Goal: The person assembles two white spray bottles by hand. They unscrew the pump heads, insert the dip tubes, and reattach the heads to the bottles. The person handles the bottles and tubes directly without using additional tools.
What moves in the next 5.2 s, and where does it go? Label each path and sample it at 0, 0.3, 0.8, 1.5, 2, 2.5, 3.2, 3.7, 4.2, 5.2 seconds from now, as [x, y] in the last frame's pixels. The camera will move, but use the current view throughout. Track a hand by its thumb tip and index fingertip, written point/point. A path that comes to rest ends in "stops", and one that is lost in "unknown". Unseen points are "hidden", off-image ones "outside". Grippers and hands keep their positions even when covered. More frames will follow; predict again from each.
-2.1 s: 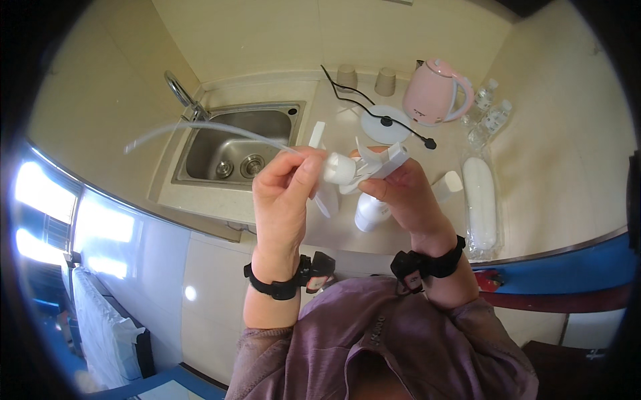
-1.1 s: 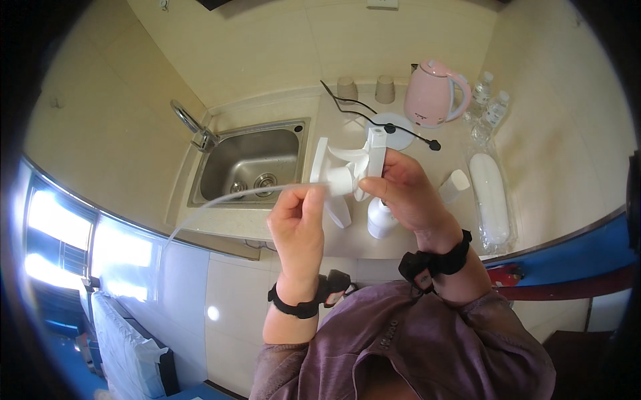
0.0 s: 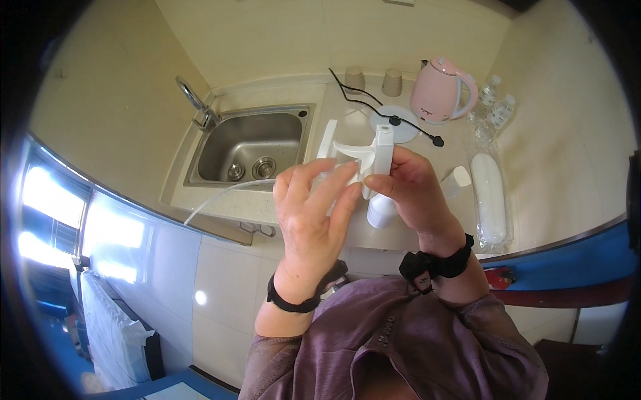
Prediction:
white trigger spray head with dip tube: [371, 162] [367, 166] [372, 161] [369, 164] [355, 174] [350, 172] [357, 159] [366, 150] [368, 151] [372, 148]
left hand: [352, 187]/[348, 167] [350, 192]/[345, 170] [355, 190]/[345, 161] [360, 191]/[346, 164] [349, 201]/[334, 175] [343, 196]/[327, 171] [350, 192]/[336, 160] [358, 179]/[346, 147] stops
right hand: [368, 180]/[360, 163] [367, 182]/[357, 166] [371, 176]/[362, 162] [370, 178]/[360, 163] [358, 187]/[354, 178] [353, 185]/[346, 174] [363, 171]/[357, 157] [369, 165]/[362, 153] [372, 164]/[364, 153] [375, 162]/[367, 153]

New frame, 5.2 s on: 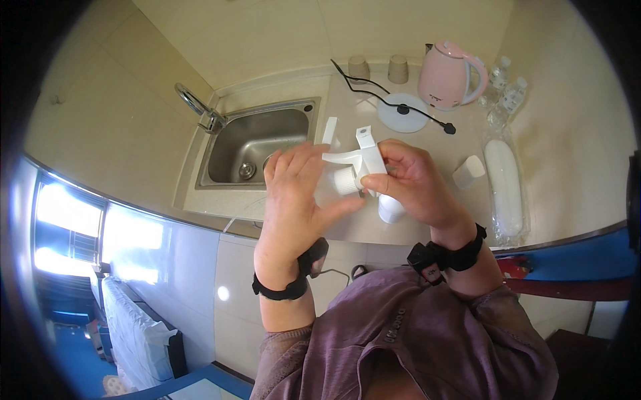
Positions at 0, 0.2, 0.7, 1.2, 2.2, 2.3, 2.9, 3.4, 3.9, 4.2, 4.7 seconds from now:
white trigger spray head with dip tube: [363, 164] [363, 166] [367, 168] [361, 175] [314, 192] [312, 193] [318, 195] stops
left hand: [353, 197]/[337, 164] [357, 201]/[342, 165] [359, 206]/[344, 171] [354, 202]/[334, 175] [322, 215]/[304, 193] [321, 214]/[302, 196] [324, 219]/[301, 197] [327, 218]/[302, 199] [330, 217]/[306, 194] [326, 214]/[300, 193] [331, 220]/[305, 195]
right hand: [365, 181]/[358, 169] [368, 181]/[359, 168] [372, 185]/[363, 170] [366, 190]/[357, 174] [331, 196]/[312, 190] [329, 195]/[310, 191] [335, 196]/[315, 186] [339, 192]/[318, 183] [333, 194]/[312, 186] [337, 197]/[317, 187] [342, 196]/[322, 191]

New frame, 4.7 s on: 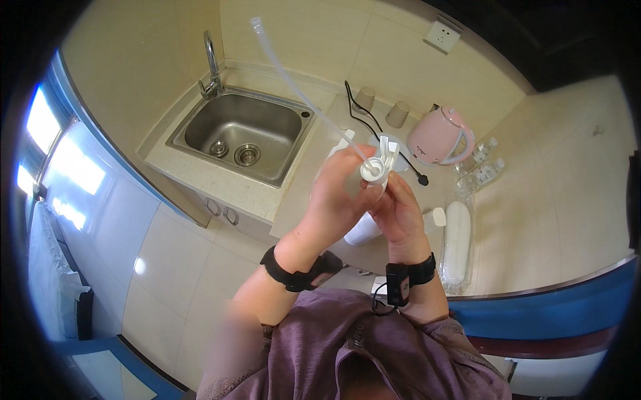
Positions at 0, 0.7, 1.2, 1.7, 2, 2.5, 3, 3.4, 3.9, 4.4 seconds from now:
white trigger spray head with dip tube: [379, 166] [380, 167] [390, 167] [392, 168] [397, 175] [404, 177] [398, 178] [400, 182] [396, 183] [395, 173]
left hand: [383, 191]/[369, 160] [381, 186]/[361, 162] [367, 179]/[365, 167] [365, 171]/[367, 168] [367, 174]/[368, 173] [372, 171]/[376, 179] [362, 166]/[371, 180] [363, 171]/[375, 184] [364, 173]/[378, 183] [384, 191]/[381, 161]
right hand: [394, 175]/[370, 166] [397, 176]/[373, 164] [403, 169]/[383, 158] [401, 172]/[376, 159] [391, 176]/[372, 168] [394, 182]/[376, 171] [401, 179]/[374, 163] [405, 187]/[376, 176] [404, 182]/[368, 173] [399, 165]/[375, 167]

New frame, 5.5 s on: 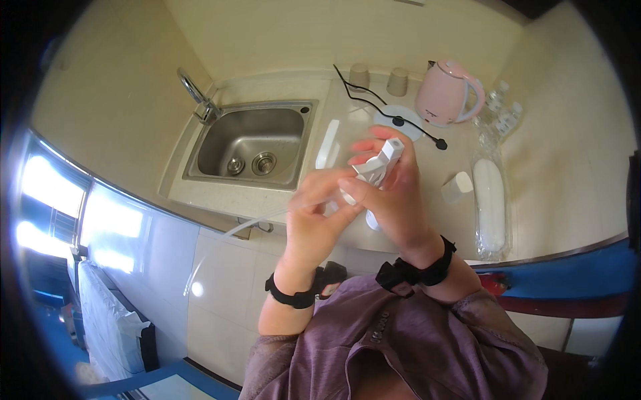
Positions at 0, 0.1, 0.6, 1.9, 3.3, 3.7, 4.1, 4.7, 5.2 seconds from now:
white trigger spray head with dip tube: [373, 171] [384, 172] [400, 165] [381, 160] [372, 198] [369, 212] [357, 219] [356, 228] [352, 213]
left hand: [362, 208]/[354, 176] [368, 207]/[361, 179] [383, 200]/[378, 167] [373, 195]/[362, 162] [354, 217]/[347, 214] [353, 228]/[344, 231] [352, 238]/[342, 247] [350, 249]/[338, 258] [335, 226]/[332, 234]
right hand: [343, 181]/[373, 130] [348, 178]/[388, 126] [370, 162]/[402, 127] [394, 144]/[376, 138] [370, 225]/[384, 200] [366, 236]/[383, 214] [358, 242]/[372, 220] [358, 253]/[364, 231] [353, 233]/[354, 209]

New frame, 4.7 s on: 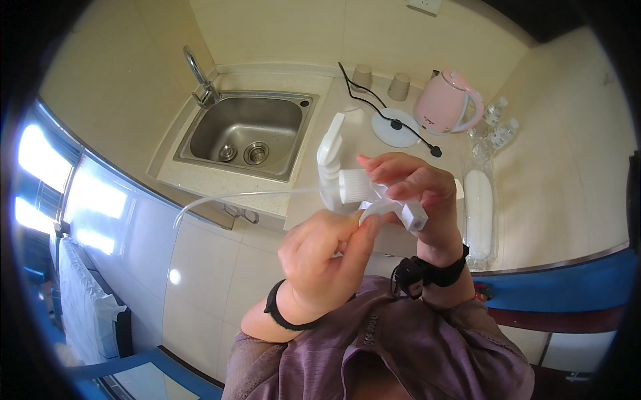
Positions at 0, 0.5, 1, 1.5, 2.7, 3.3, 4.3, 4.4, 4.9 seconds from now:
white trigger spray head with dip tube: [381, 197] [373, 185] [363, 169] [355, 171] [352, 165] [530, 153] [525, 177] [524, 176] [503, 170]
left hand: [373, 219]/[362, 227] [355, 197]/[350, 206] [342, 168]/[340, 182] [332, 165]/[330, 182] [328, 148]/[329, 164] [349, 202]/[345, 195] [345, 209]/[340, 206] [345, 208]/[339, 206] [335, 215]/[330, 213]
right hand: [377, 226]/[389, 200] [369, 208]/[377, 181] [361, 182]/[360, 159] [347, 183]/[344, 163] [355, 169]/[352, 155] [539, 151]/[536, 133] [528, 179]/[534, 155] [525, 179]/[532, 155] [503, 177]/[510, 147]

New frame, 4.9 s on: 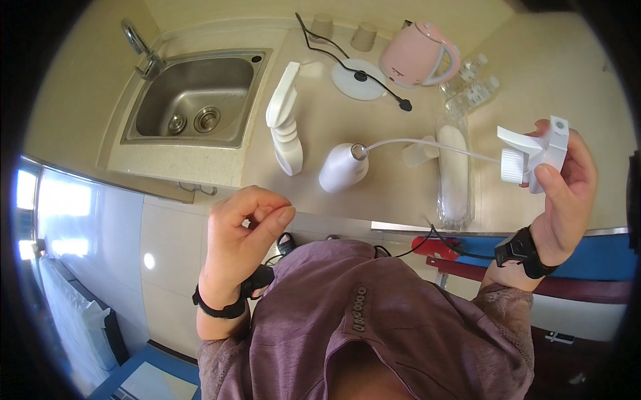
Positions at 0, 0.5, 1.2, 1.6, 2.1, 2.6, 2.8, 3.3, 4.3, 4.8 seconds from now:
white trigger spray head with dip tube: [535, 155] [382, 128] [336, 151] [343, 152] [347, 149] [362, 142] [364, 139] [372, 129] [401, 120] [413, 120]
left hand: [289, 210]/[282, 210] [274, 222]/[267, 219] [235, 218]/[233, 216] [217, 214]/[215, 210] [303, 217]/[299, 214] [350, 179]/[341, 161] [362, 173]/[351, 153] [374, 167]/[364, 138] [397, 161]/[393, 134] [405, 160]/[396, 134]
right hand: [538, 167]/[542, 123] [376, 137]/[373, 120] [329, 162]/[331, 142] [339, 171]/[336, 138] [351, 167]/[341, 134] [377, 176]/[375, 122] [373, 169]/[369, 134] [366, 151]/[381, 133] [403, 144]/[405, 126] [414, 147]/[416, 130]

